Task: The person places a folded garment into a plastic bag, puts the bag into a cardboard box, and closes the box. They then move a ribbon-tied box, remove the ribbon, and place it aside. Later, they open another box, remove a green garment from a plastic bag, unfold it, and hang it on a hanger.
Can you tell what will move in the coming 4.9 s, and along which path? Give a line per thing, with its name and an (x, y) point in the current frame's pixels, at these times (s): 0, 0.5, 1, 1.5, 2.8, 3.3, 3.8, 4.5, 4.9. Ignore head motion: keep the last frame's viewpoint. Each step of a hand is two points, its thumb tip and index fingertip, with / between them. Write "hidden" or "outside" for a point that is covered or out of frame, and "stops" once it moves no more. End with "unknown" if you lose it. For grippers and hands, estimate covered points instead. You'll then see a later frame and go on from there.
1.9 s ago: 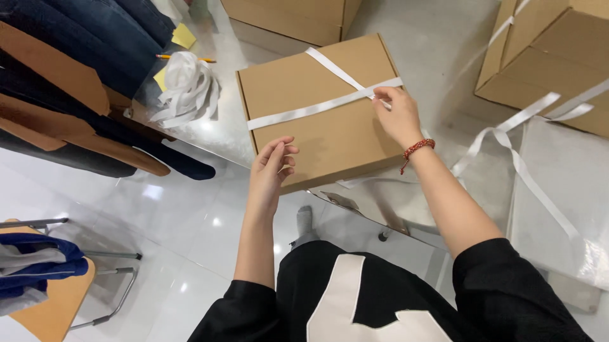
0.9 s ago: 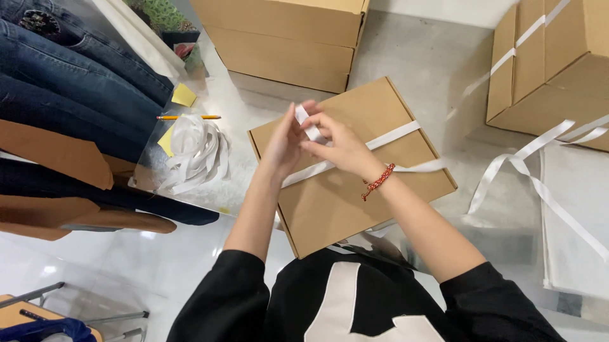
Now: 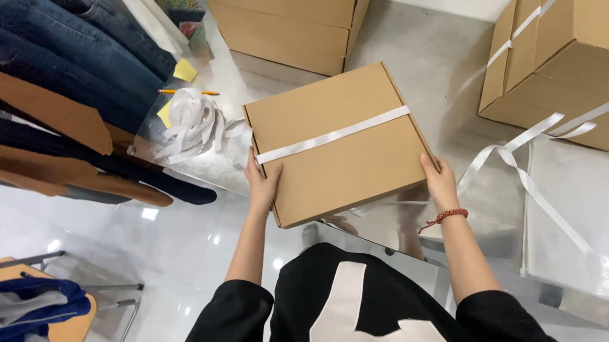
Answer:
flat cardboard box: (341, 143) (362, 150) (407, 188) (439, 219) (378, 118) (397, 132) (378, 122) (368, 129) (368, 129)
long white ribbon: (333, 136) (333, 136) (394, 173) (371, 187) (281, 298) (305, 238) (265, 247) (283, 298) outside
left hand: (281, 162)/(251, 146) (322, 202)/(298, 201) (381, 205)/(379, 199) (387, 184)/(383, 180) (136, 285)/(134, 286) (292, 201)/(286, 195) (238, 239)/(227, 239) (206, 278)/(206, 263) outside
right hand: (418, 153)/(427, 157) (422, 170)/(439, 176) (464, 210)/(480, 203) (523, 233)/(513, 216) (408, 171)/(430, 173) (439, 186)/(454, 188) (401, 187)/(421, 190) (379, 256)/(396, 231) (248, 300)/(243, 283)

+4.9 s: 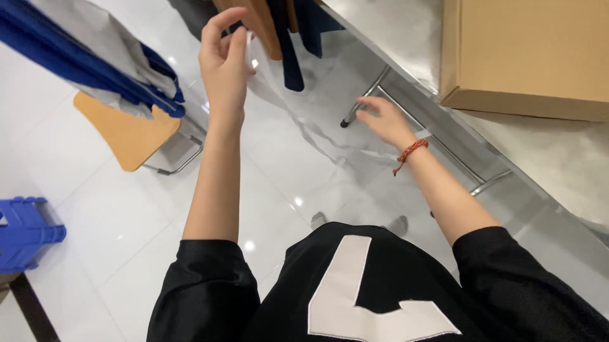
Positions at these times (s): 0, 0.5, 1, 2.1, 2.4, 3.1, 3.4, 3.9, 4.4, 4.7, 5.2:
long white ribbon: (300, 123) (273, 125) (257, 95) (244, 79) (245, 114) (245, 113) (240, 108) (268, 115) (249, 110) (252, 108) (254, 92)
left hand: (239, 33)/(245, 15) (266, 78)/(267, 64) (232, 70)/(234, 55) (204, 60)/(203, 75) (238, 77)/(246, 68) (227, 95)/(218, 62) (194, 84)/(250, 71) (258, 93)/(280, 86) (212, 77)/(237, 66) (228, 105)/(296, 104) (265, 112)/(278, 114)
right hand: (359, 113)/(355, 103) (284, 76)/(264, 86) (271, 116)/(284, 135) (343, 82)/(334, 69) (265, 68)/(256, 79) (248, 87)/(237, 82) (225, 93)/(214, 90) (300, 84)/(285, 111) (272, 108)/(261, 135) (234, 88)/(230, 103) (240, 66)/(228, 66)

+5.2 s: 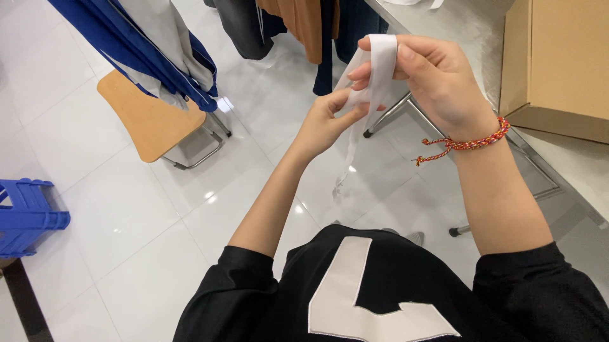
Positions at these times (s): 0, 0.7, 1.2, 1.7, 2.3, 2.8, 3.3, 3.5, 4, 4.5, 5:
long white ribbon: (374, 81) (373, 74) (386, 96) (348, 119) (357, 124) (371, 104) (352, 114) (345, 108) (354, 123) (373, 110) (375, 127)
left hand: (368, 105)/(379, 109) (367, 94)/(390, 91) (394, 114)/(415, 115) (335, 76)/(341, 60) (331, 106)/(361, 115) (382, 143)/(394, 140) (359, 103)/(368, 74) (349, 90)/(345, 61) (318, 102)/(357, 98) (380, 146)/(381, 143) (375, 137)/(378, 136)
right hand: (397, 48)/(360, 49) (393, 41)/(360, 38) (399, 64)/(370, 66) (365, 137)/(347, 151) (352, 114)/(339, 103) (375, 60)/(352, 70) (371, 117)/(341, 149) (348, 138)/(341, 149) (349, 142)/(337, 120) (361, 101)/(353, 76) (386, 88)/(347, 110)

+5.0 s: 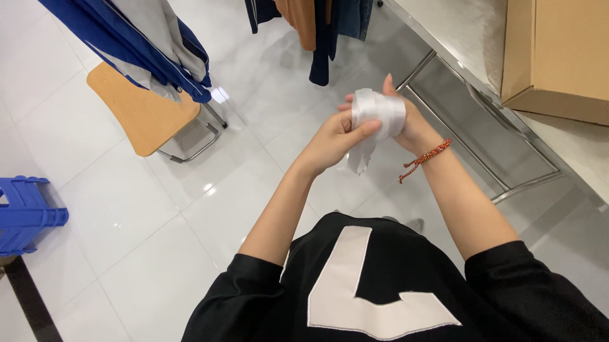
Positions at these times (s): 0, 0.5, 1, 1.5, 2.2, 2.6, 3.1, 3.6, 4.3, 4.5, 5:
flat cardboard box: (558, 61) (558, 61) (558, 61) (558, 61) (558, 61) (558, 61) (558, 61) (558, 61) (558, 61) (607, 53) outside
long white ribbon: (376, 116) (340, 113) (352, 105) (372, 91) outside outside outside stops
left hand: (376, 126)/(379, 125) (324, 82)/(343, 73) (347, 109)/(363, 105) (393, 118)/(379, 106) outside outside (410, 7)/(415, 0) (438, 48)/(446, 40) (526, 107)/(493, 95) (517, 107)/(477, 106) (510, 121)/(495, 115)
right hand: (387, 74)/(346, 99) (344, 147)/(338, 142) (344, 101)/(341, 88) (368, 87)/(361, 82) outside outside outside (459, 49)/(458, 37) (606, 131)/(587, 132) (598, 128)/(585, 129) outside

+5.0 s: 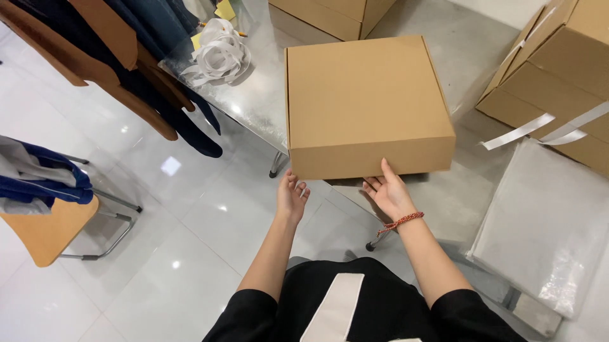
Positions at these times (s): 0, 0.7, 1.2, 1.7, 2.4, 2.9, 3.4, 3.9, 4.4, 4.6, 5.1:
flat cardboard box: (367, 106) (376, 102) (357, 71) (351, 83) (350, 91) stops
clear plastic zip bag: hidden (343, 108) (343, 108) (343, 108) (342, 117) (357, 109) (335, 118) (321, 140) (310, 179) (308, 180) (302, 176)
green garment: hidden (347, 101) (347, 101) (347, 101) (345, 113) (346, 107) (344, 121) (339, 123) stops
left hand: (296, 175)/(293, 169) (314, 155)/(302, 144) (291, 138)/(283, 130) (284, 128)/(272, 110) (295, 109)/(295, 79) (294, 60)/(291, 50) (305, 113)/(279, 46) (283, 150)/(295, 139) (266, 229)/(276, 225) (270, 232)/(283, 227) (278, 232)/(290, 231)
right hand: (382, 160)/(379, 167) (406, 76)/(399, 75) outside (379, 20)/(393, 19) (366, 128)/(383, 99) (415, 98)/(432, 85) (400, 139)/(407, 132) (384, 199)/(376, 194) (308, 230)/(308, 227) stops

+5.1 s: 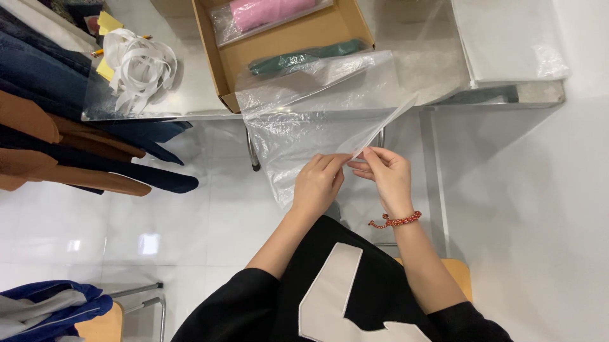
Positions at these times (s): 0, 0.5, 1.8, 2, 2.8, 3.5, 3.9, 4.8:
clear plastic zip bag: (314, 119) (328, 110) (342, 79) (361, 117) (345, 71) (282, 28) (267, 14) (267, 14)
green garment: (306, 58) (306, 58) (334, 52) (286, 77) outside (401, 18) (417, 31) (259, 154)
left hand: (337, 168)/(349, 158) (353, 160)/(357, 151) outside outside outside/(243, 5) outside/(164, 8) outside (265, 167)/(260, 168)
right hand: (365, 150)/(360, 149) (360, 156)/(358, 152) (294, 67)/(298, 59) (299, 73)/(303, 67) outside (404, 20)/(419, 13) (440, 10)/(421, 19) (270, 128)/(245, 155)

